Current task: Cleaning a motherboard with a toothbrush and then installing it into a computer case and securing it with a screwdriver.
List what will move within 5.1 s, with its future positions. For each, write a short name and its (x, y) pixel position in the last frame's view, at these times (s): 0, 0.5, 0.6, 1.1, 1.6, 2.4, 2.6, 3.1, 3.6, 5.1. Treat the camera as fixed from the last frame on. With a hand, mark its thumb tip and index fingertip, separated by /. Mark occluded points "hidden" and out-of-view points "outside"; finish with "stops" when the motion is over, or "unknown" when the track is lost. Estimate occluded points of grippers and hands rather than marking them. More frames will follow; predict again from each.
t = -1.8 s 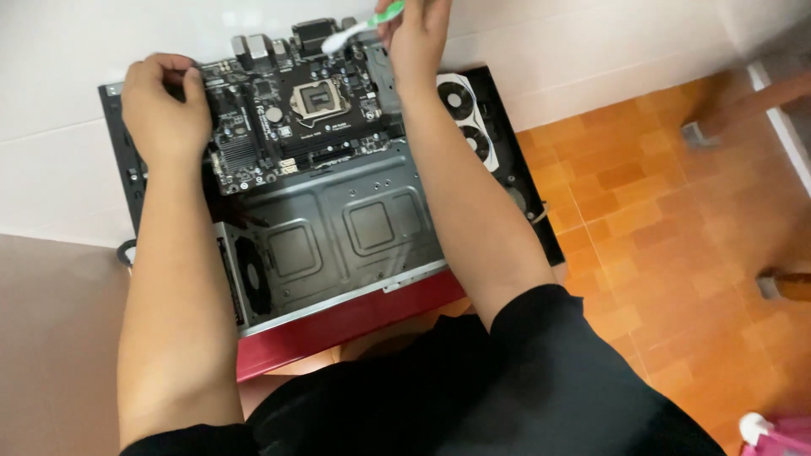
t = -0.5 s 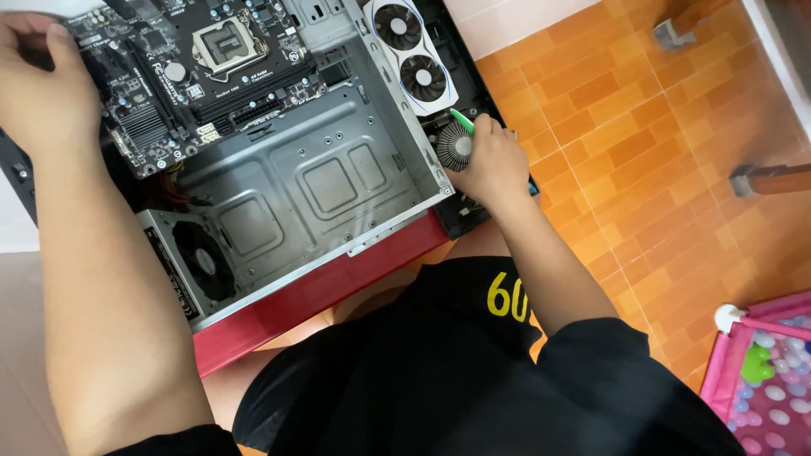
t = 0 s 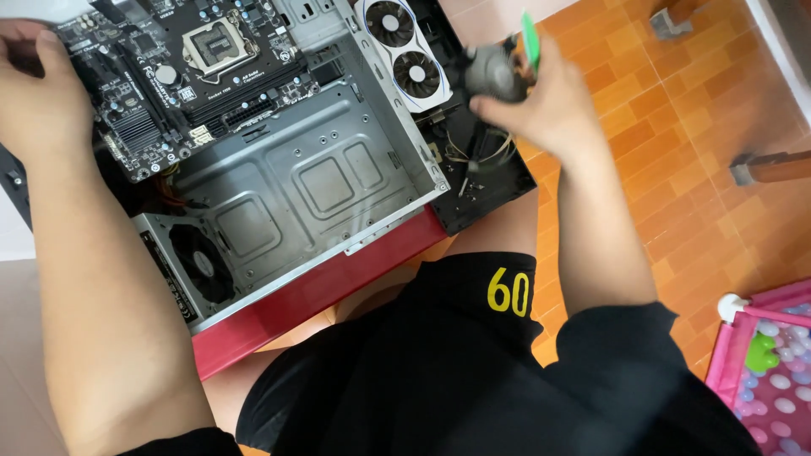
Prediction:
black motherboard: (184, 71) (179, 64) (180, 61) (181, 59) (179, 56) (184, 64) (184, 62) (185, 60) (187, 54) (184, 28)
green and white toothbrush: (531, 53) (481, 67) (473, 68) outside outside (478, 82) (476, 100) (473, 106) (458, 180) (458, 180)
round CPU cooler: (497, 73) (442, 13) (420, 3) (405, 10) (417, 16) (410, 25) stops
left hand: (39, 40)/(41, 36) (31, 29)/(33, 25) (28, 26)/(29, 23) (31, 27)/(34, 20) (31, 21)/(29, 14) (38, 31)/(39, 25) (36, 31)/(38, 24) (37, 28)/(35, 25) (25, 5)/outside outside
right hand: (480, 106)/(518, 54) (421, 7)/(436, 1) (407, 14)/outside (387, 31)/outside (400, 18)/outside (483, 97)/(485, 74) (483, 117)/(481, 96) (485, 121)/(486, 99) outside/(404, 1) outside

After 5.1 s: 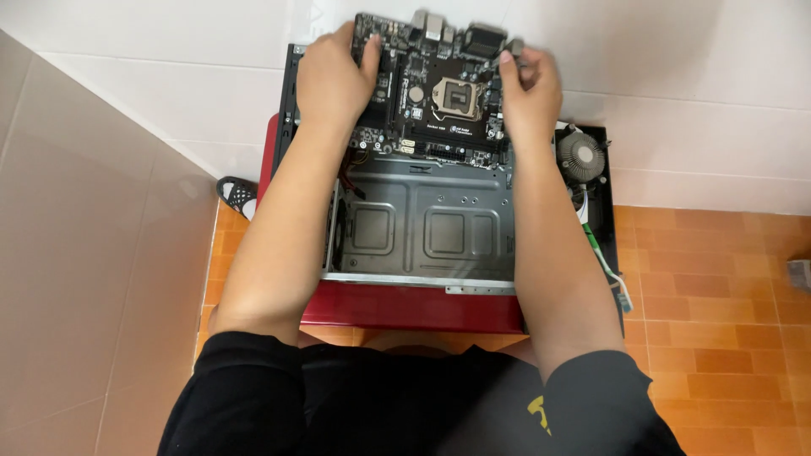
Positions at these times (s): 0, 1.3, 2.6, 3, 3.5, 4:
black motherboard: (431, 95) (474, 30) (431, 154) (431, 207) (426, 220) (422, 222)
left hand: (371, 40)/(352, 39) (362, 39)/(389, 21) (409, 98)/(415, 98) (451, 158)/(441, 167) (447, 180)/(432, 190) (439, 178)/(430, 188)
right hand: (506, 61)/(515, 56) (582, 31)/(548, 43) (640, 65)/(585, 26) (567, 51)/(527, 79) (442, 132)/(445, 147) (456, 160)/(455, 167)

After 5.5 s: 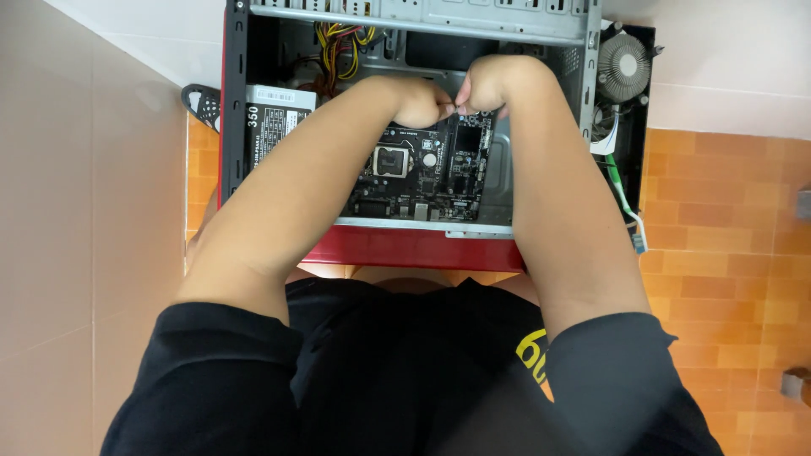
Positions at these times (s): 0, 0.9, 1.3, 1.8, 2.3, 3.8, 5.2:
bundle of colored power cables: (338, 51) (338, 51) (338, 51) (332, 41) (304, 53) (306, 63) (351, 48)
left hand: (446, 111)/(437, 121) (443, 116)/(443, 120) (430, 116)/(424, 119) (362, 97)/(358, 102) (342, 88)/(331, 79) (338, 94)/(322, 93) (402, 115)/(417, 117)
right hand: (472, 116)/(461, 111) (471, 119)/(459, 114) (485, 118)/(461, 116) (496, 111)/(457, 122) (490, 113)/(459, 119) (462, 117)/(466, 114) (487, 113)/(482, 118)

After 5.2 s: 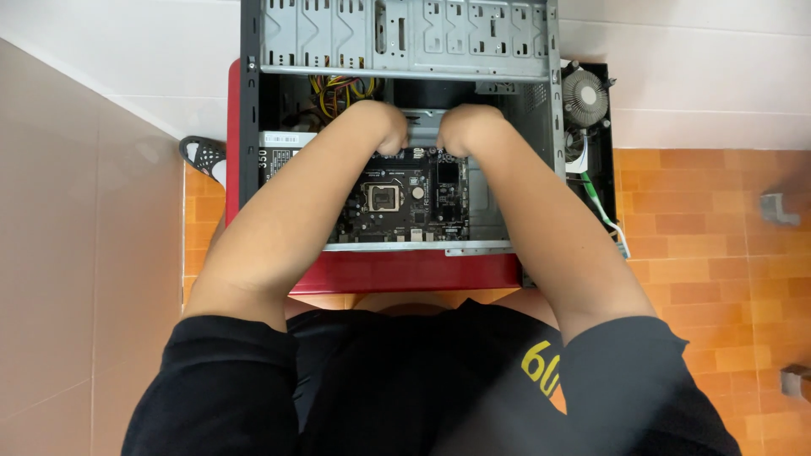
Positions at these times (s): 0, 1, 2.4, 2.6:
left hand: (387, 147)/(400, 149) (358, 159)/(358, 138) (312, 117)/(305, 116) (304, 116)/(300, 116)
right hand: (462, 137)/(459, 143) (433, 136)/(412, 149) (409, 147)/(413, 148) (410, 146)/(413, 148)

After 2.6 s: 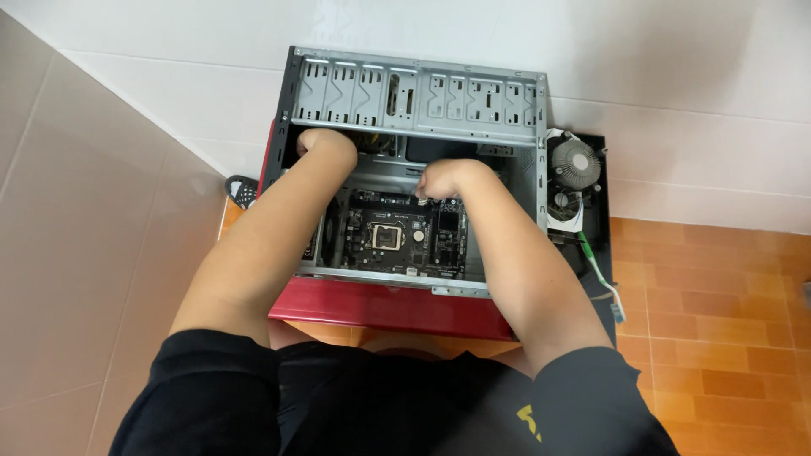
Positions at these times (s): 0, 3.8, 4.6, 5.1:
right hand: (421, 194)/(425, 197) (409, 175)/(414, 171) stops

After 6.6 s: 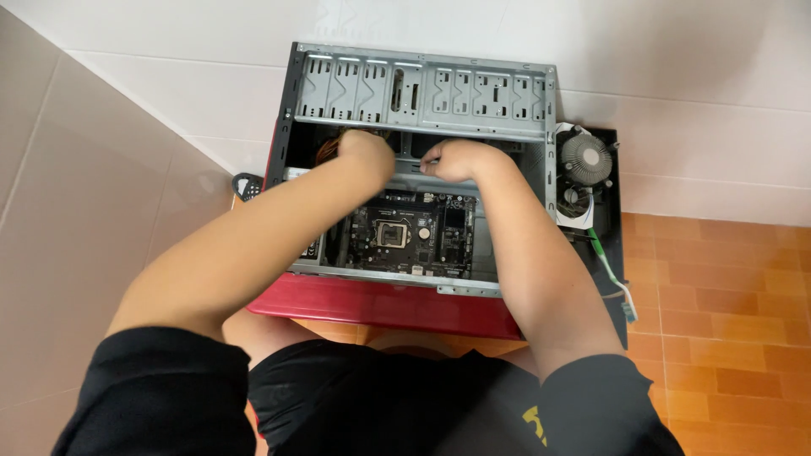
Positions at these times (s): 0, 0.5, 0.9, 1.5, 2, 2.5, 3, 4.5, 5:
black-handled screwdriver: hidden hidden hidden hidden (575, 267) (577, 279) (575, 279) (573, 279) (567, 286)
left hand: (371, 162)/(370, 167) (535, 361)/(530, 308) (616, 314)/(560, 327) (415, 209)/(401, 195) (417, 197)/(417, 181) (419, 199)/(413, 187) (416, 197)/(410, 184) stops
right hand: (423, 171)/(428, 168) (427, 171)/(432, 168) (430, 172)/(434, 166) (456, 177)/(440, 186) (589, 185)/(577, 190) (587, 270)/(597, 284) (586, 269)/(595, 286) (559, 281)/(566, 278) (555, 292)/(562, 292)

